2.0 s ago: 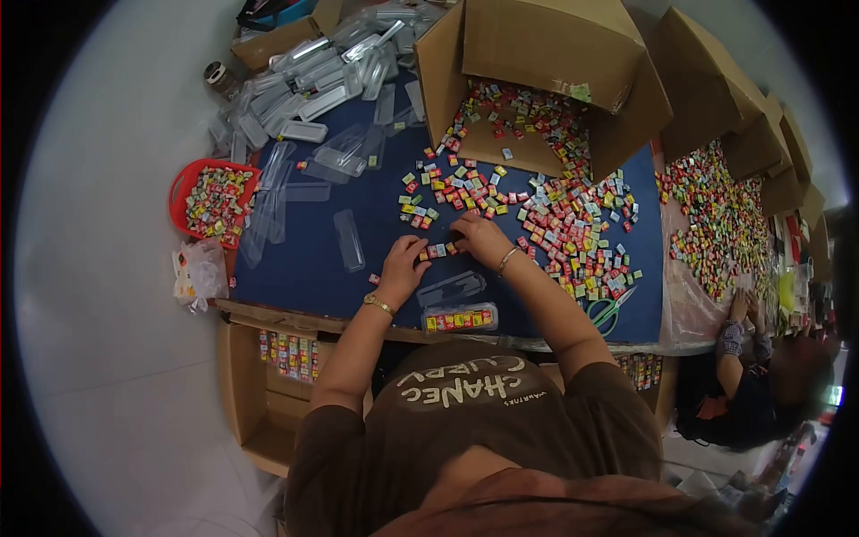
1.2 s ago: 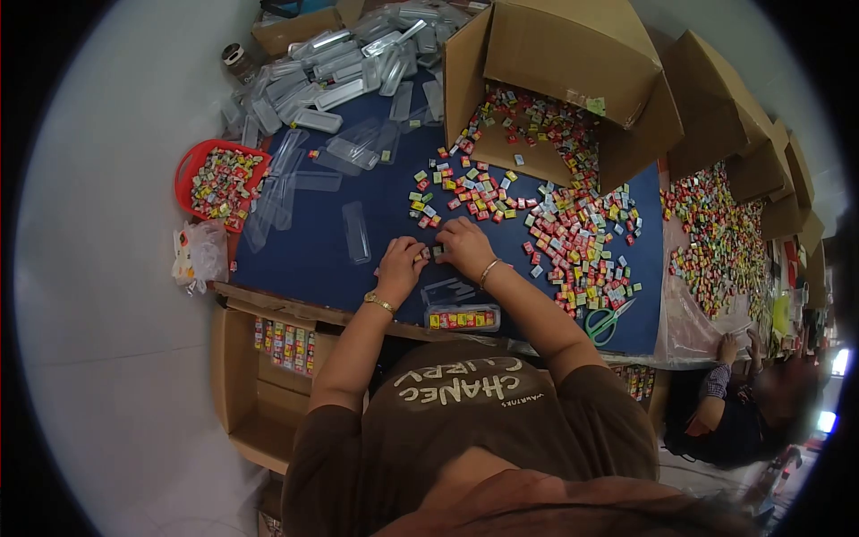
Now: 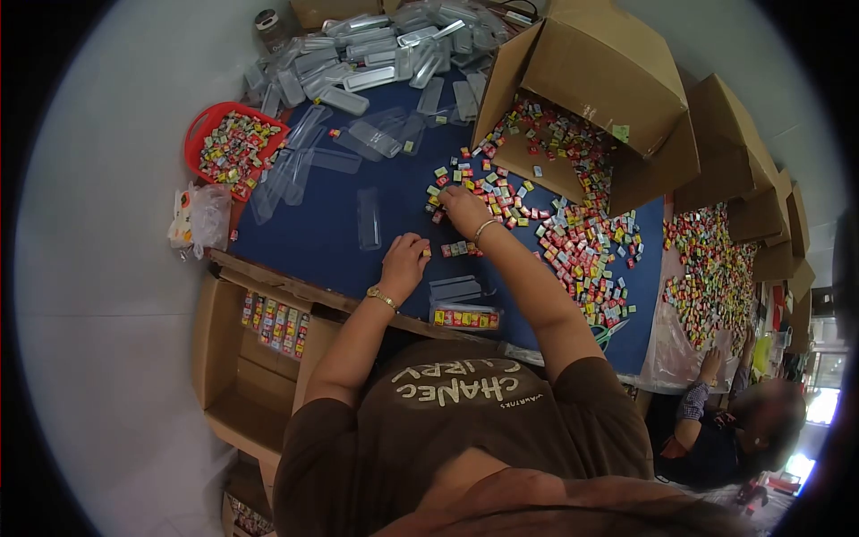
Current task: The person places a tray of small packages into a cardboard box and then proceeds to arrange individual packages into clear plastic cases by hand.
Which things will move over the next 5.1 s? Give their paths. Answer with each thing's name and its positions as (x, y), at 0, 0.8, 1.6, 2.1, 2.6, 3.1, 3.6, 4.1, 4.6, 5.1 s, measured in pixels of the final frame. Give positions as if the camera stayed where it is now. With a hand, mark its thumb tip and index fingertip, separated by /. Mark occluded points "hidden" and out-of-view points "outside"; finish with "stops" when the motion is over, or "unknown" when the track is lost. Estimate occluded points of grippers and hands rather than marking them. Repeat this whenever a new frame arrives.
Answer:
clear plastic case: (456, 287) (456, 287) (460, 291) (462, 267) (468, 268) (470, 290) (464, 318) stops
clear plastic case: (369, 219) (369, 219) (369, 219) (369, 219) (369, 219) (369, 219) (369, 219) (371, 216) (407, 227) (461, 272)
row of small multicolored packages: (459, 248) (454, 249) (461, 286) (462, 267) (468, 268) (470, 289) (465, 319) stops
left hand: (427, 260)/(428, 244) (433, 265)/(436, 244) (444, 292)/(449, 278) (441, 267)/(442, 256) (451, 276)/(455, 264) (444, 301)/(449, 275) (440, 334)/(451, 298) (384, 235)/(363, 215) (402, 246)/(400, 227) (460, 230)/(462, 219)
right hand: (446, 208)/(441, 202) (479, 260)/(473, 239) (481, 289)/(477, 274) (490, 263)/(492, 259) (486, 271)/(486, 263) (499, 302)/(498, 283) (487, 336)/(479, 301) (495, 299)/(499, 270) (491, 209)/(499, 195) (491, 221)/(493, 209)

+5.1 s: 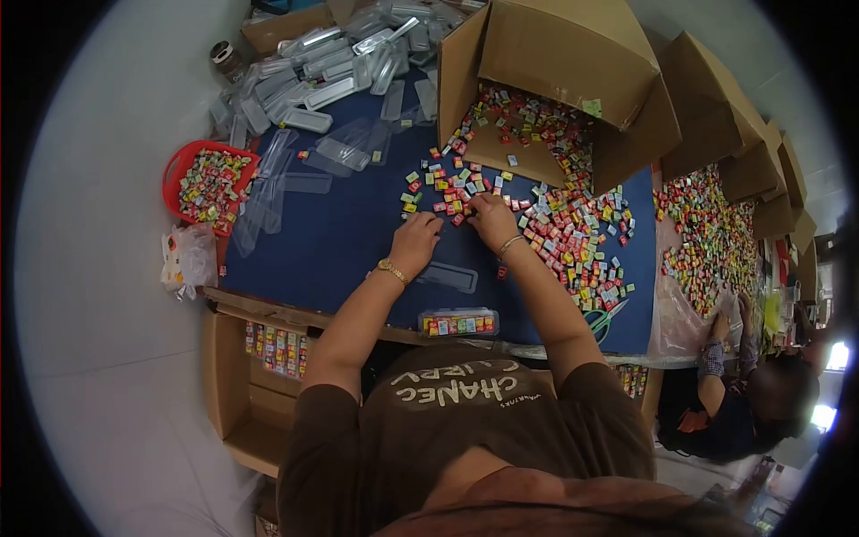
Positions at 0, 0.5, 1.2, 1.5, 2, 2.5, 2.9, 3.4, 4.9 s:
left hand: (438, 234)/(439, 223) (444, 216)/(442, 205) (436, 249)/(428, 236) (416, 211)/(416, 203) (418, 247)/(419, 233) (426, 252)/(424, 240) (419, 244)/(415, 228) (424, 248)/(428, 230) (440, 252)/(440, 235)
right hand: (470, 219)/(470, 207) (464, 207)/(461, 199) (454, 225)/(456, 217) (455, 202)/(453, 195) (469, 220)/(468, 215) (468, 235)/(466, 229) (447, 234)/(447, 229) (446, 235)/(444, 227) (490, 228)/(491, 216)

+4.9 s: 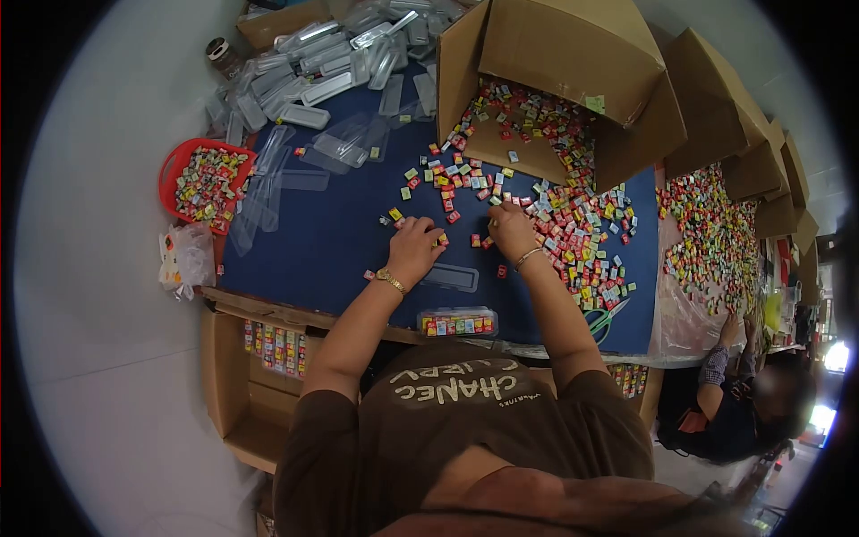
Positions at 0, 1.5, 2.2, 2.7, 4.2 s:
clear plastic case: (448, 277) (448, 277) (442, 277) (434, 271) (455, 320)
row of small red and yellow packages: (442, 239) (451, 244) (441, 279) (433, 272) (453, 317)
left hand: (440, 250)/(440, 233) (430, 258)/(435, 238) (422, 288)/(429, 273) (418, 280)/(419, 273) (433, 329)/(443, 303)
right hand: (490, 226)/(491, 213) (473, 248)/(469, 230) (463, 285)/(457, 271) (449, 278)/(450, 275) (474, 319)/(461, 301)

